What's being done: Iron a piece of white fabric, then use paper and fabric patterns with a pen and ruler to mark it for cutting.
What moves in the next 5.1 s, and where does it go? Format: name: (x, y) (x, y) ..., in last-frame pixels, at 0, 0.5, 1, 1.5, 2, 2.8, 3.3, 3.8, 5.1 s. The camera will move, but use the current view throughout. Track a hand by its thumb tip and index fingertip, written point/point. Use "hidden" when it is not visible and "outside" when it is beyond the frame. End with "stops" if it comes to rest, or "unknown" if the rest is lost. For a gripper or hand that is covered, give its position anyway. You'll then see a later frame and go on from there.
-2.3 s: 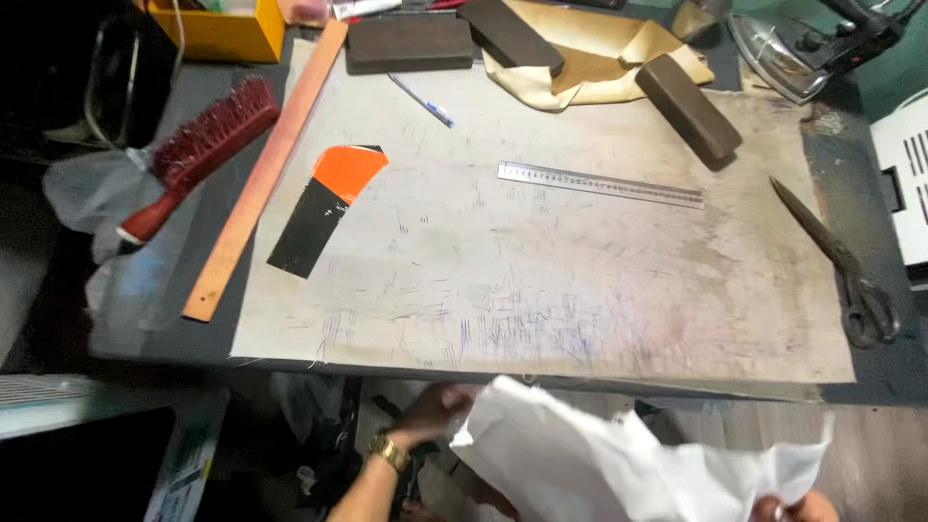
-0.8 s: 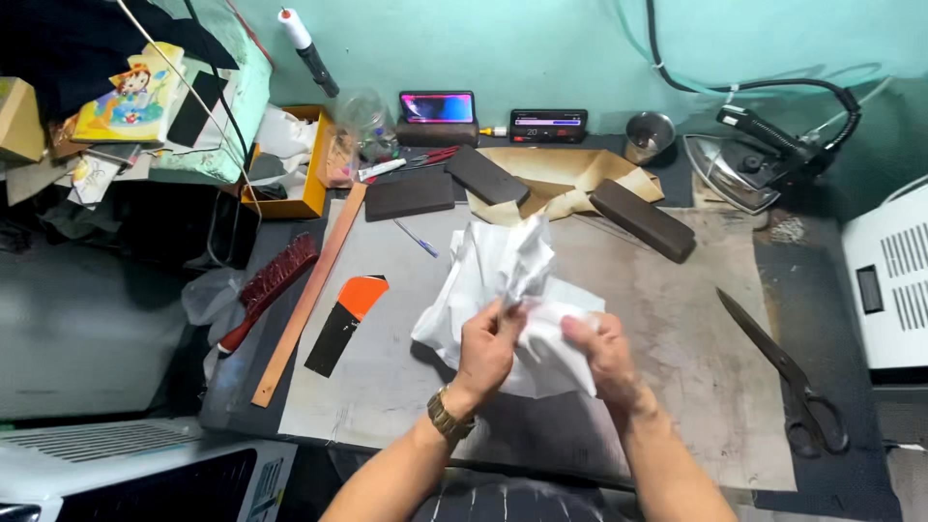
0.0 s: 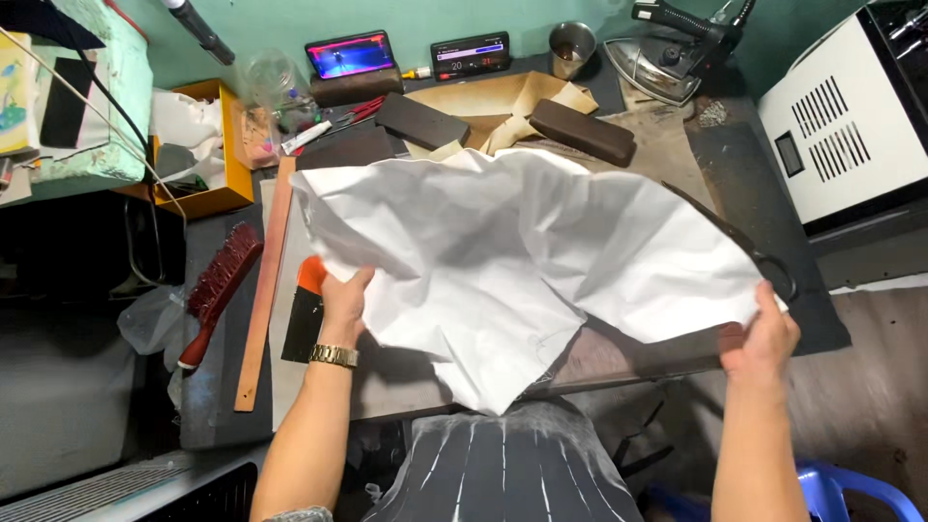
white fabric piece: (508, 261) (456, 282) (455, 261) (455, 261) (455, 261) (456, 264) (464, 252) (454, 252) (454, 252)
left hand: (374, 268)/(357, 255) (299, 182)/(280, 158) (385, 90)/(369, 67) (392, 91)/(375, 68) (436, 202)/(437, 185) (488, 345)/(470, 340) (475, 298)/(458, 274) (457, 294)/(436, 272) (458, 295)/(436, 272)
right hand: (759, 284)/(759, 311) (730, 199)/(749, 207) (603, 241)/(611, 228) (603, 242)/(610, 230) (609, 231)/(621, 220) (700, 252)/(687, 256) (694, 284)/(716, 275) (622, 289)/(638, 273) (692, 286)/(725, 292)

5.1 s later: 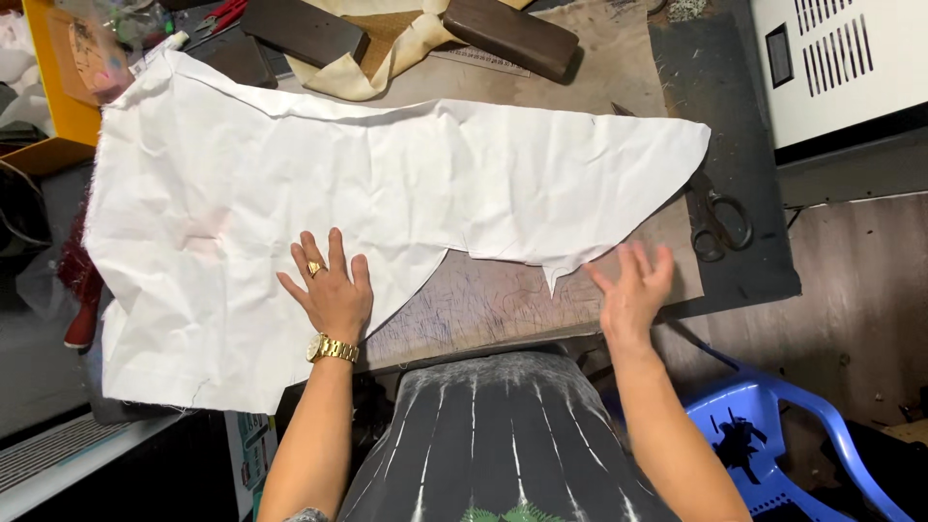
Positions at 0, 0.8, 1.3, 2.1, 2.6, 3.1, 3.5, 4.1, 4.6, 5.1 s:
white fabric piece: (355, 210) (385, 213) (420, 204) (412, 188) stops
steam iron with hose: outside outside outside outside outside (638, 66) (417, 271) (444, 247) (572, 161) (444, 251)
left hand: (361, 259)/(335, 233) (399, 269)/(379, 239) (276, 291)/(255, 268) (256, 333)/(228, 323) (257, 341)/(228, 335) (217, 329)/(191, 318) (190, 352)/(169, 337) (195, 346)/(177, 332) stops
right hand: (623, 246)/(664, 247) (445, 210)/(459, 178) (530, 196)/(545, 173) outside unknown

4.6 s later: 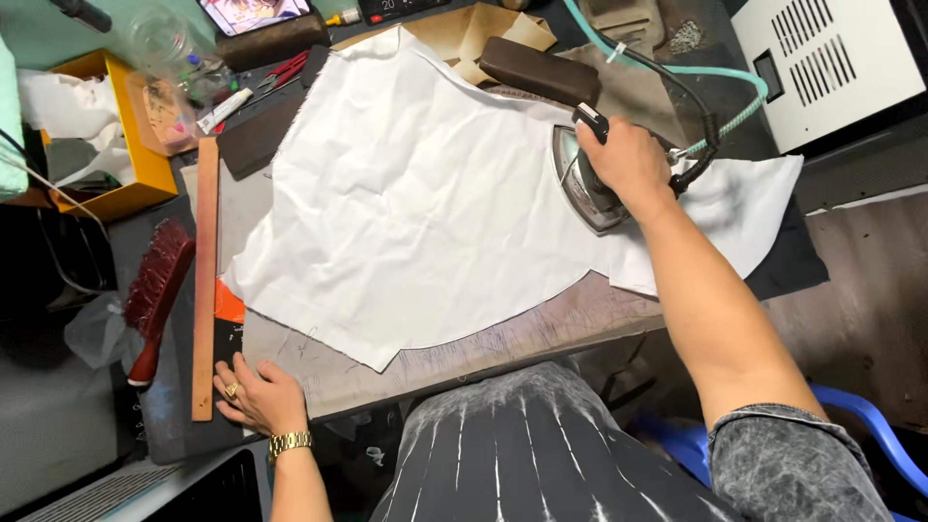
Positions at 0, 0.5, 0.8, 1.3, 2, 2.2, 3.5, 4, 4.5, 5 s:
steam iron with hose: (602, 171) (495, 257) (423, 319) (543, 179) (543, 232) (494, 293) (568, 147) (548, 228) (536, 215) (398, 342)
right hand: (581, 128)/(610, 143) (447, 264)/(477, 252) (388, 344)/(418, 321) (516, 139)/(547, 150) (507, 235)/(534, 223) (456, 318)/(483, 300) (540, 106)/(574, 118) (516, 246)/(547, 233) (503, 226)/(539, 209) (355, 372)/(381, 344)

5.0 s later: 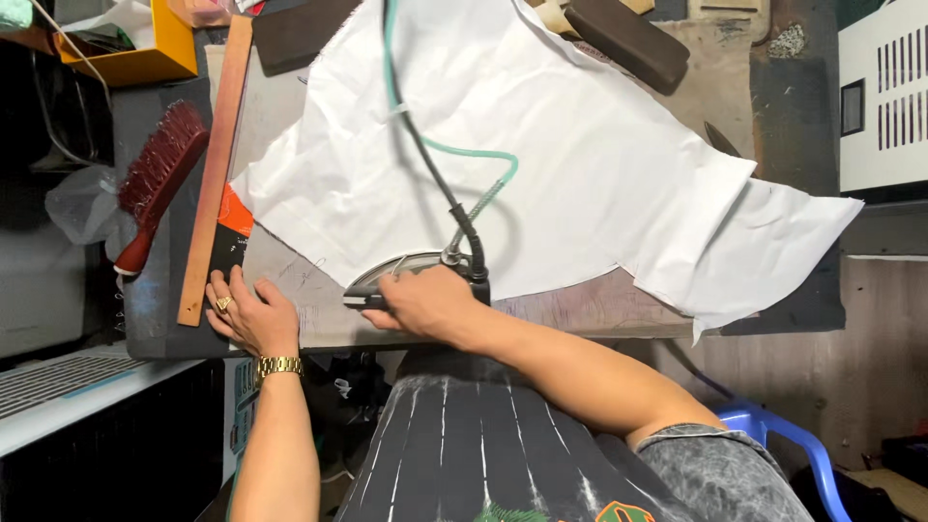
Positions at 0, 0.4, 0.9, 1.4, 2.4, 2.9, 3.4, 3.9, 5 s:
steam iron with hose: (410, 290) (513, 245) (620, 194) (439, 268) (631, 118) (532, 262) (348, 277) (560, 216) (331, 277)
right hand: (370, 313)/(400, 290) (474, 233)/(510, 235) (596, 172)/(629, 183) (399, 294)/(427, 274) (619, 63)/(647, 85) (495, 283)/(526, 271) (305, 292)/(343, 280) (543, 182)/(580, 200) (285, 296)/(324, 279)

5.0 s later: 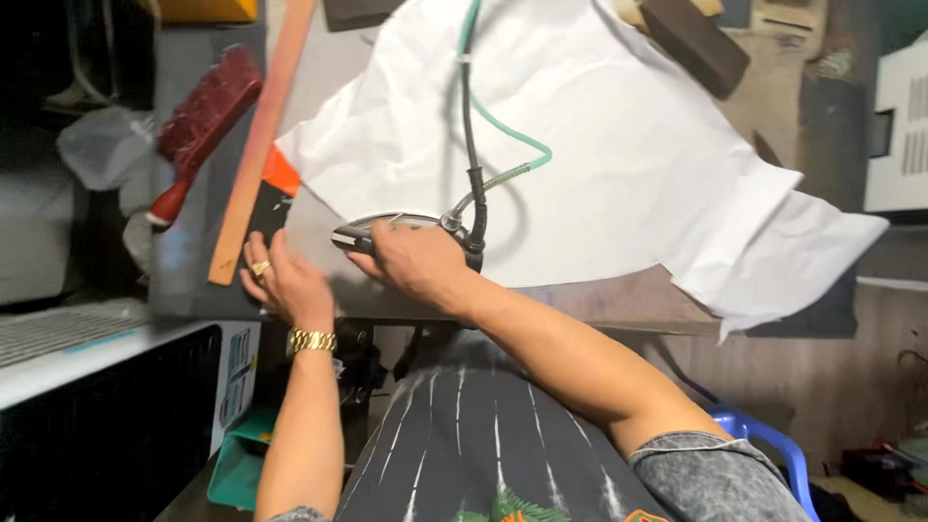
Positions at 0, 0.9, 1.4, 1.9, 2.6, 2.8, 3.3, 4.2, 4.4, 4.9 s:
steam iron with hose: (399, 244) (789, 132) hidden hidden hidden hidden hidden hidden hidden hidden
orange and black paper pattern: (274, 196) (274, 196) (274, 196) (263, 203) (234, 267) (238, 288) (452, 264) (446, 261) stops
left hand: (290, 257)/(283, 233) (368, 233)/(369, 213) (452, 262)/(431, 237) (267, 237)/(244, 225) (257, 307)/(222, 319) (265, 338)/(263, 346) (471, 284)/(479, 300) (472, 301)/(458, 278) (378, 294)/(379, 276) (416, 266)/(411, 241)
right hand: (353, 258)/(389, 245) (845, 43)/(856, 85) unknown

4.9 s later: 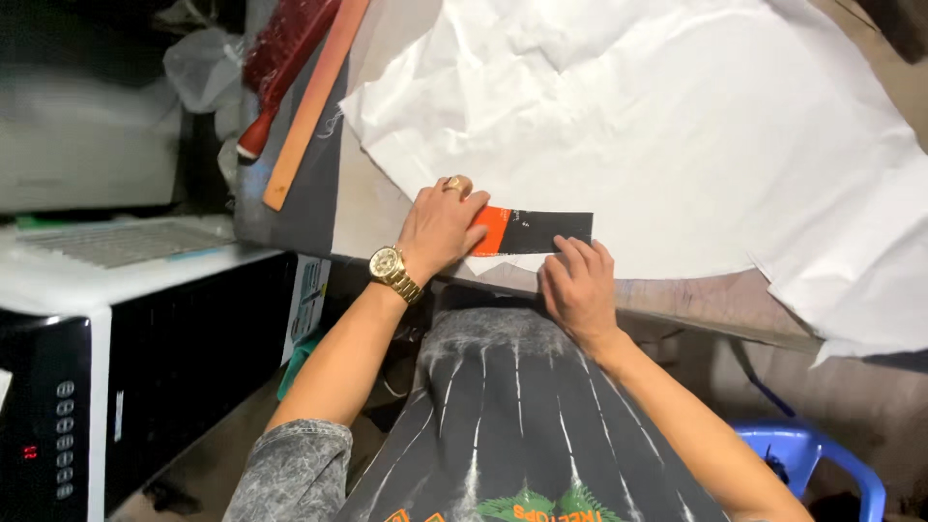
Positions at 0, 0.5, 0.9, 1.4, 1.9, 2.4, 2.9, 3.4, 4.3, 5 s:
white fabric piece: (638, 138) (638, 138) (638, 138) (638, 138) (638, 138) (638, 138) (638, 138) (638, 138) (638, 138) (669, 159)
orange and black paper pattern: (515, 231) (519, 237) (528, 239) (617, 222) (611, 230) (611, 228) (600, 233) stops
left hand: (484, 228)/(483, 201) (481, 227)/(470, 217) (508, 219)/(515, 213) (558, 227)/(567, 217) (555, 231)/(559, 210) (555, 234)/(555, 214) (487, 198)/(489, 181) outside outside outside
right hand: (543, 268)/(547, 261) (573, 271)/(566, 249) (544, 270)/(563, 243) (576, 250)/(561, 262) (617, 268)/(629, 262) (673, 242)/(674, 234) (846, 96)/(834, 105) (802, 206)/(798, 210) (927, 70)/(872, 83) outside

